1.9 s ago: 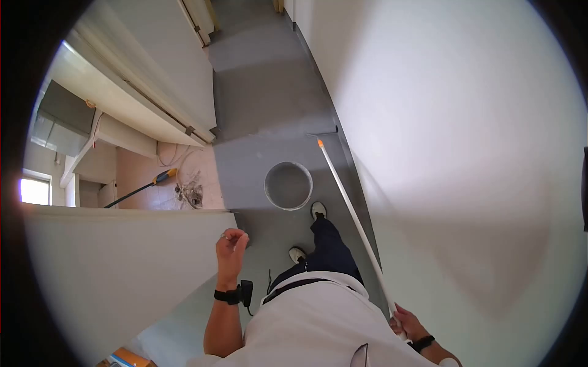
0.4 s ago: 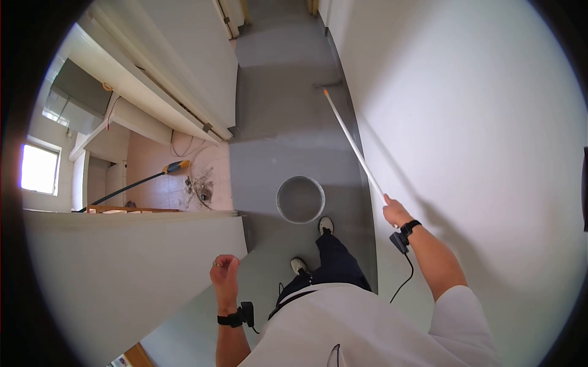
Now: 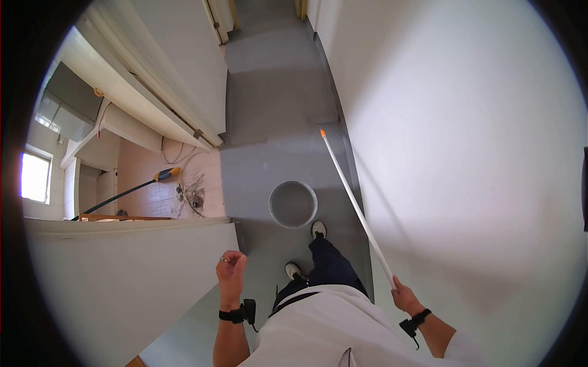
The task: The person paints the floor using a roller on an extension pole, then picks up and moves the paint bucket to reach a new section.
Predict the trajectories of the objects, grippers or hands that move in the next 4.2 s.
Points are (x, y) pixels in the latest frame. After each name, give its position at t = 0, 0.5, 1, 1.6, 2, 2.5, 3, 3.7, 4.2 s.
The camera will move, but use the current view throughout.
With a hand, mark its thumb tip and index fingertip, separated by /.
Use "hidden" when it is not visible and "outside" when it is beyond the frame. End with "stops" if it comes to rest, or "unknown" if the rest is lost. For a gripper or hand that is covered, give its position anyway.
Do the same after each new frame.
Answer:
paint roller on white extension pole: (355, 204) (342, 123) (355, 227) (342, 246) (323, 161) (338, 229) (322, 166) (323, 291) (266, 271)
left hand: (244, 257)/(243, 258) (254, 239)/(253, 240) (262, 271)/(261, 271) (241, 309)/(240, 309) (227, 298)/(227, 298) (234, 276)/(234, 276) (220, 308)/(221, 307) (222, 348)/(221, 347) (190, 365)/(190, 364)
right hand: (393, 290)/(395, 275) (372, 173)/(371, 166) (390, 315)/(394, 298) (389, 324)/(390, 307) (367, 219)/(365, 206) (385, 320)/(389, 302) (357, 225)/(356, 215) outside/(374, 358) (321, 338)/(322, 334)

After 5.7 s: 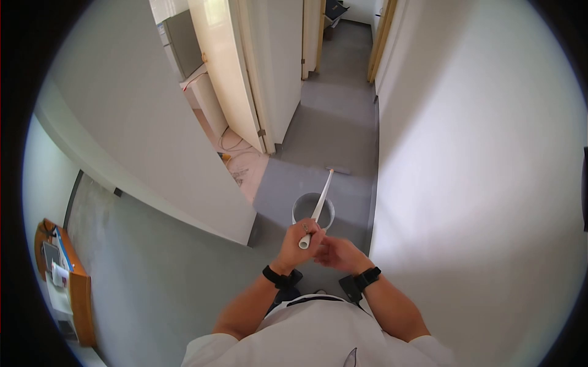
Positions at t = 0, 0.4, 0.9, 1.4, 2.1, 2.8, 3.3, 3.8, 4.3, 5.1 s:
paint roller on white extension pole: (323, 195) (337, 224) (320, 161) (306, 117) (306, 121) (206, 182) (233, 138) (238, 121) (234, 117) (227, 134)
left hand: (321, 234)/(316, 237) (326, 258)/(323, 265) (313, 185)/(308, 191) (302, 143)/(301, 147) (283, 115)/(276, 135) (157, 206)/(162, 220) (204, 147)/(208, 151) (211, 120)/(215, 122) (210, 113)/(213, 117) (193, 136)/(198, 139)
right hand: (325, 237)/(315, 243) (355, 259)/(347, 263) (331, 223)/(325, 226) (319, 177)/(312, 180) (301, 136)/(301, 139) (215, 192)/(216, 196) (235, 154)/(236, 157) (240, 140)/(241, 143) (238, 134)/(238, 138) (226, 156)/(228, 159)

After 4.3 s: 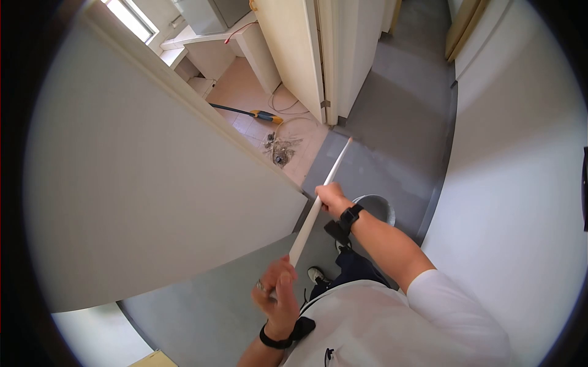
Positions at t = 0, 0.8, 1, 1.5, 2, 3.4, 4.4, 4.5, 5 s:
paint roller on white extension pole: (322, 191) (307, 228) (304, 218) (290, 239) (305, 221) (291, 272) (290, 289) (296, 282) (284, 293)
left hand: (286, 275)/(292, 277) (257, 325)/(266, 324) (255, 308)/(264, 307) (245, 349)/(254, 344) (252, 316)/(261, 318) outside outside (247, 363)/(253, 364) outside
right hand: (319, 190)/(317, 195) (297, 227)/(298, 230) (296, 223)/(298, 223) (285, 236)/(290, 241) (300, 219)/(300, 226) (281, 268)/(287, 275) (285, 272)/(289, 281) (291, 264)/(294, 274) (274, 281)/(280, 289)

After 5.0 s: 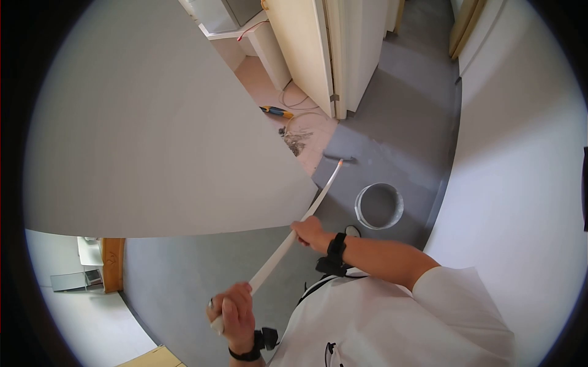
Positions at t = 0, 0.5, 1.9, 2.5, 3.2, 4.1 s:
paint roller on white extension pole: (306, 218) (302, 223) (369, 173) (379, 156) (384, 137) (395, 134)
left hand: (225, 298)/(232, 314) (223, 320)/(235, 335) (336, 236)/(340, 260) (368, 158)/(375, 195) (365, 121)/(370, 154) (427, 127)/(411, 171)
right hand: (292, 225)/(298, 233) (285, 238)/(293, 246) (336, 194)/(338, 190) (346, 180)/(344, 182) (351, 164)/(350, 161) (361, 162)/(360, 163)

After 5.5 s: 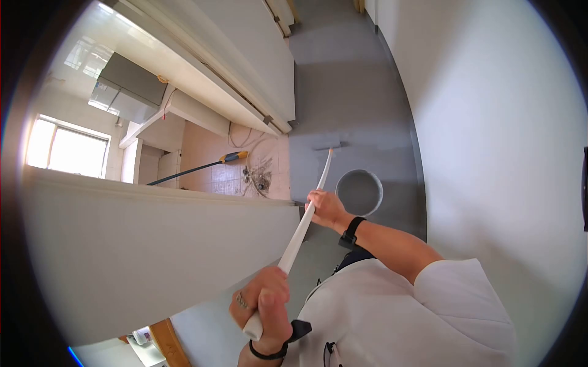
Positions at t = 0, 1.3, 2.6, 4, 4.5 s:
paint roller on white extension pole: (314, 202) (379, 122) (396, 96) (401, 72) (407, 23)
left hand: (263, 288)/(270, 305) (393, 136)/(402, 168) (412, 89)/(418, 113) (416, 43)/(424, 64) (386, 9)/(388, 21)
right hand: (309, 206)/(313, 204) (353, 160)/(356, 155) (375, 128)/(377, 127) (378, 106)/(379, 105) (429, 121)/(431, 110)

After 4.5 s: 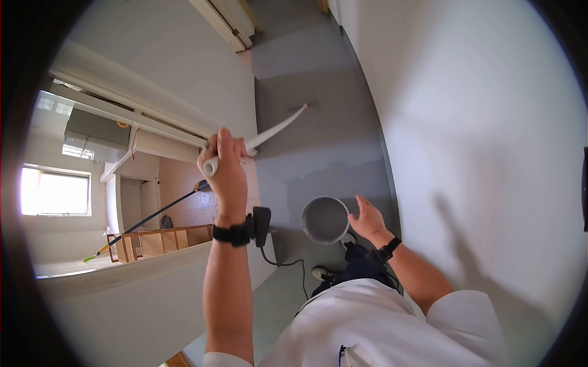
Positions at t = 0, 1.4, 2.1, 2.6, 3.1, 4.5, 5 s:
paint roller on white extension pole: (269, 134) (269, 307) (319, 261) (354, 257) (375, 255) hidden (463, 319)
left hand: (224, 129)/(230, 153) outside outside outside outside unknown
right hand: (352, 214)/(359, 195) (282, 271)/(285, 270) (320, 245)/(323, 243) (341, 236)/(343, 235) (357, 234)/(359, 233) unknown

